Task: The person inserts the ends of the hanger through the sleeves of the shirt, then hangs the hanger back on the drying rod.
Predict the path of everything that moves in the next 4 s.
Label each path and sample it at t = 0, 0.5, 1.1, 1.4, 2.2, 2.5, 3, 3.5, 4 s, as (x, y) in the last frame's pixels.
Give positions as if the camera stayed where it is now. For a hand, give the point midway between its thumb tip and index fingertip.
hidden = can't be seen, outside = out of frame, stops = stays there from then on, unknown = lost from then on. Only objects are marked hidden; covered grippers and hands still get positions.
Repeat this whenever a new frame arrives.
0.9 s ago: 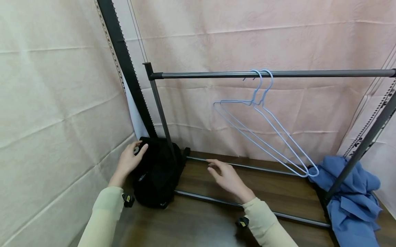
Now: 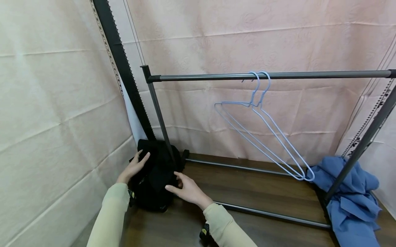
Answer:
black shirt: (156, 176) (157, 177) (161, 179) (161, 178) (168, 174) (180, 180) (212, 182) (229, 205) (238, 207)
left hand: (144, 151) (150, 164) (157, 167) (155, 168) (162, 154) (172, 151) (206, 156) (224, 184) (210, 190)
right hand: (169, 179) (168, 184) (162, 179) (164, 175) (168, 161) (179, 158) (214, 164) (239, 185) (264, 189)

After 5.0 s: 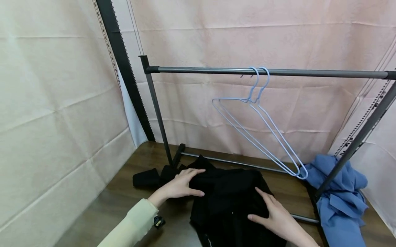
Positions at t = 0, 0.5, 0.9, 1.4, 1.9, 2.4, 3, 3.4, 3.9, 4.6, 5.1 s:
black shirt: (228, 202) (228, 205) (228, 204) (228, 187) (224, 185) (223, 206) (221, 207) (220, 208) (217, 208) (218, 197) (223, 197)
left hand: (203, 181) (207, 188) (205, 182) (193, 161) (186, 155) (192, 174) (182, 178) (183, 196) (188, 193) (177, 162) (171, 162)
right hand: (250, 201) (254, 210) (258, 200) (274, 177) (286, 175) (275, 193) (272, 191) (252, 213) (251, 222) (287, 183) (309, 177)

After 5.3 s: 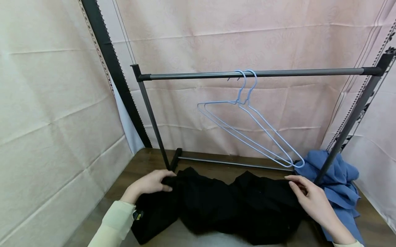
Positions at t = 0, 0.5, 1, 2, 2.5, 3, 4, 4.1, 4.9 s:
black shirt: (222, 204) (223, 205) (229, 207) (253, 205) (262, 206) (221, 213) (223, 214) (223, 214) (223, 209)
left hand: (173, 182) (196, 176) (225, 190) (249, 184) (247, 188) (197, 200) (242, 176) (244, 176) (231, 175)
right hand: (287, 178) (298, 197) (302, 209) (337, 162) (333, 154) (264, 177) (272, 237) (271, 237) (265, 203)

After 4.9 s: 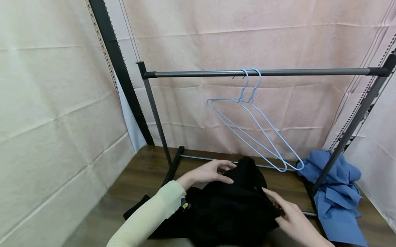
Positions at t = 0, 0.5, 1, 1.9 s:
black shirt: (226, 207) (224, 180) (221, 173) hidden
left hand: (234, 173) (213, 141) (213, 125) unknown
right hand: (267, 202) (277, 164) (277, 159) unknown

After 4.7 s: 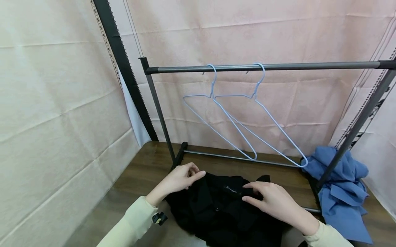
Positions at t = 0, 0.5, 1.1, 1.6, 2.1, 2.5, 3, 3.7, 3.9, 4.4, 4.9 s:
black shirt: (224, 209) (225, 208) (228, 204) (229, 203) (227, 203) (225, 201) (221, 200) (220, 197) stops
left hand: (200, 173) (202, 179) (202, 178) (198, 173) (200, 174) (197, 166) (190, 160) (177, 153) (178, 156) (183, 152) (186, 151)
right hand: (241, 193) (243, 176) (253, 164) (257, 169) (252, 168) (246, 173) (239, 175) (249, 162) (250, 162) (245, 163) (245, 154)

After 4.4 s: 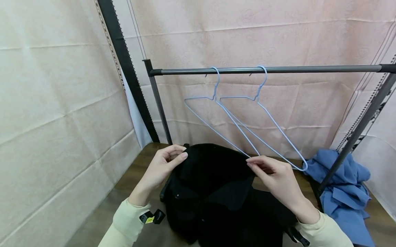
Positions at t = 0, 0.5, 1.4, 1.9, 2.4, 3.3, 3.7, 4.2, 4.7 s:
light blue wire hanger: (219, 119) (219, 119) (219, 118) (220, 118) (219, 113) (242, 112) (254, 119) (263, 131) (267, 145)
left hand: (186, 153) (189, 152) (186, 151) (187, 152) (186, 152) (186, 150) (186, 149) (186, 146) (184, 143)
right hand: (248, 164) (248, 156) (240, 137) (242, 137) (246, 134) (278, 137) (295, 145) (311, 157) (322, 166)

